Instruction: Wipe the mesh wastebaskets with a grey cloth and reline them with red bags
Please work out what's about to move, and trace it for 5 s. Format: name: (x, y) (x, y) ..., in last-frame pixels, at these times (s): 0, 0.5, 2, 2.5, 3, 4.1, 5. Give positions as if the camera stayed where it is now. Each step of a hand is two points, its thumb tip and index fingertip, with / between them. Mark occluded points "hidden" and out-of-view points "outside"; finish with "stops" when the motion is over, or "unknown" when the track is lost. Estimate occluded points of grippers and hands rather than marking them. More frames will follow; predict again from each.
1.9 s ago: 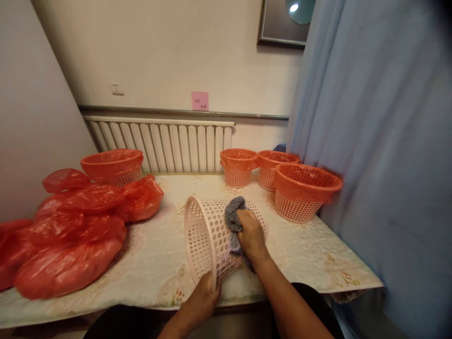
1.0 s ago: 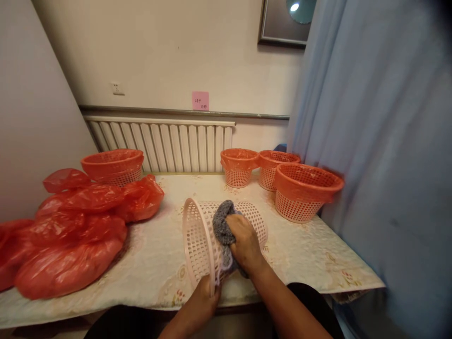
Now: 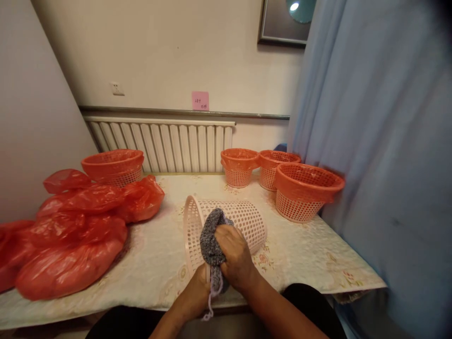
pale pink mesh wastebasket: (225, 234) (218, 242) (218, 244) (216, 250) (215, 251) (215, 253) (213, 254)
grey cloth: (213, 241) (253, 224) (260, 232) (259, 233) (258, 234) (220, 236) (220, 235)
left hand: (226, 273)/(231, 267) (230, 293)/(237, 284) (220, 302)/(222, 308) (222, 298)/(217, 301) (223, 303)/(220, 301) (230, 305)/(230, 309) (225, 312)/(224, 324)
right hand: (223, 254)/(208, 242) (257, 221)/(249, 217) (264, 224)/(258, 218) (263, 224)/(257, 220) (261, 225)/(256, 220) (214, 262)/(218, 230) (220, 257)/(216, 230)

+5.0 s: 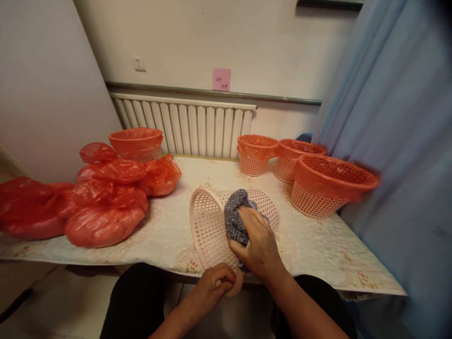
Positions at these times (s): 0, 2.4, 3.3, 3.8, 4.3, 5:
pale pink mesh wastebasket: (226, 233) hidden hidden (224, 231) (225, 230) (228, 221)
grey cloth: (237, 216) (236, 217) (236, 215) (236, 216) (236, 215) (276, 207)
right hand: (234, 236)/(233, 211) (237, 238)/(234, 212) (236, 237)/(233, 212) (236, 236)/(233, 211) (238, 237)/(233, 213) (278, 211)/(274, 205)

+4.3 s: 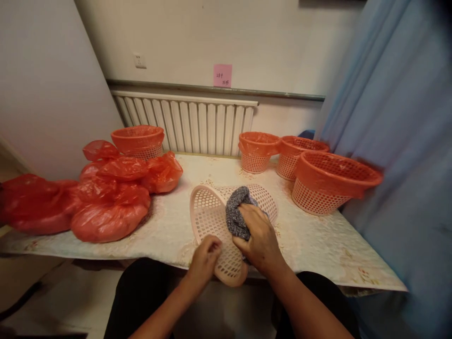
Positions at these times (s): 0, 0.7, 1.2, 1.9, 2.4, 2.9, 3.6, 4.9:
pale pink mesh wastebasket: (226, 226) (229, 217) (238, 209) (233, 213) (242, 215) (245, 215) (248, 220) (270, 253)
grey cloth: (237, 211) (277, 204) (229, 248) (224, 239) (225, 238) (223, 242) (221, 243) (238, 231)
left hand: (219, 247)/(219, 246) (197, 219)/(200, 213) (214, 245)/(221, 229) (214, 254)/(209, 245) (216, 235)/(213, 231) (217, 242)/(215, 246) (213, 248)/(212, 250) (232, 233)/(235, 218)
right hand: (239, 232)/(234, 209) (279, 208)/(275, 202) (228, 223)/(227, 216) (227, 239)/(220, 237) (229, 240)/(222, 237) (226, 243)/(219, 238) (224, 247)/(219, 237) (248, 207)/(248, 208)

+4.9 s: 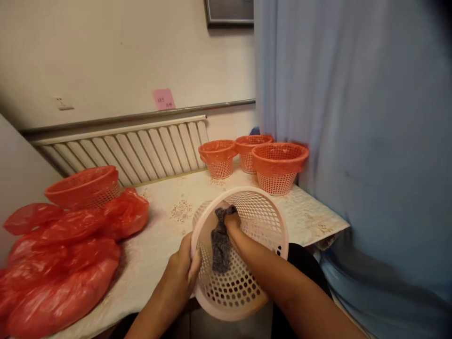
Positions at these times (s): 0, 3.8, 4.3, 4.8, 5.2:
pale pink mesh wastebasket: (237, 250) (216, 257) (218, 260) (217, 259) (218, 250)
grey cloth: (221, 240) hidden (216, 227) (211, 228) (200, 264)
left hand: (201, 247)/(203, 232) (171, 255)/(184, 222) (179, 257)/(193, 225) (173, 262)/(187, 228) (175, 251)/(183, 222)

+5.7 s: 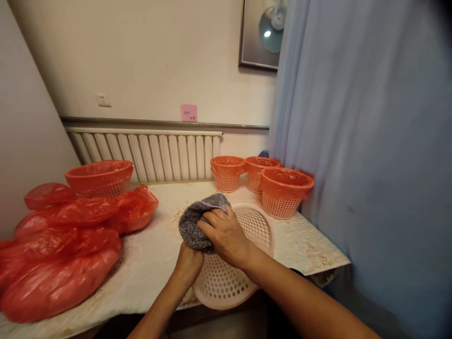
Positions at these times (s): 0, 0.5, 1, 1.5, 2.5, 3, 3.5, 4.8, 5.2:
pale pink mesh wastebasket: (218, 247) (210, 240) (222, 251) (215, 253) (198, 255) (197, 255) (202, 251) (222, 227) (222, 227)
grey cloth: (199, 222) (243, 234) (225, 214) (198, 232) (217, 225) (234, 258) (240, 254) (239, 222) (237, 223)
right hand: (206, 231)/(199, 227) (248, 221)/(246, 219) (231, 218)/(226, 216) (205, 236)/(204, 237) (223, 230)/(217, 226) (238, 249)/(240, 246) (245, 244)/(247, 244) (239, 213)/(240, 203) (238, 222)/(236, 207)

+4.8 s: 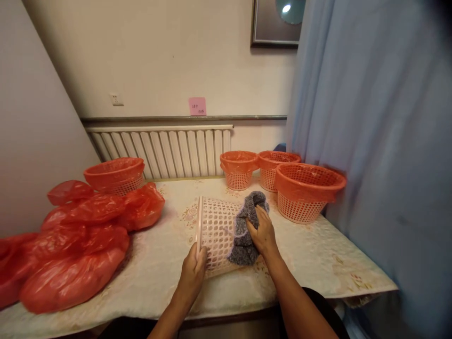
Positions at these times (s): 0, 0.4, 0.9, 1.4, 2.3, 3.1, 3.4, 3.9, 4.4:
pale pink mesh wastebasket: (226, 234) (226, 234) (235, 235) (226, 234) (225, 232) (220, 238) (221, 243) (222, 235) (222, 240)
grey cloth: (247, 229) (245, 231) (215, 236) (255, 229) (259, 230) (244, 221) (258, 218) (231, 235) (262, 220)
left hand: (206, 246)/(209, 250) (208, 252)/(211, 251) (206, 255)/(208, 256) (207, 251)/(210, 251) (213, 265)/(216, 266) (217, 292)/(222, 278) (226, 299)/(227, 287) (230, 265)/(233, 254) (225, 290)/(233, 277)
right hand: (247, 218)/(249, 206) (245, 228)/(243, 211) (222, 245)/(213, 221) (263, 220)/(262, 207) (263, 223)/(258, 211) (247, 230)/(238, 215) (265, 226)/(258, 211) (233, 254)/(223, 238) (263, 222)/(258, 211)

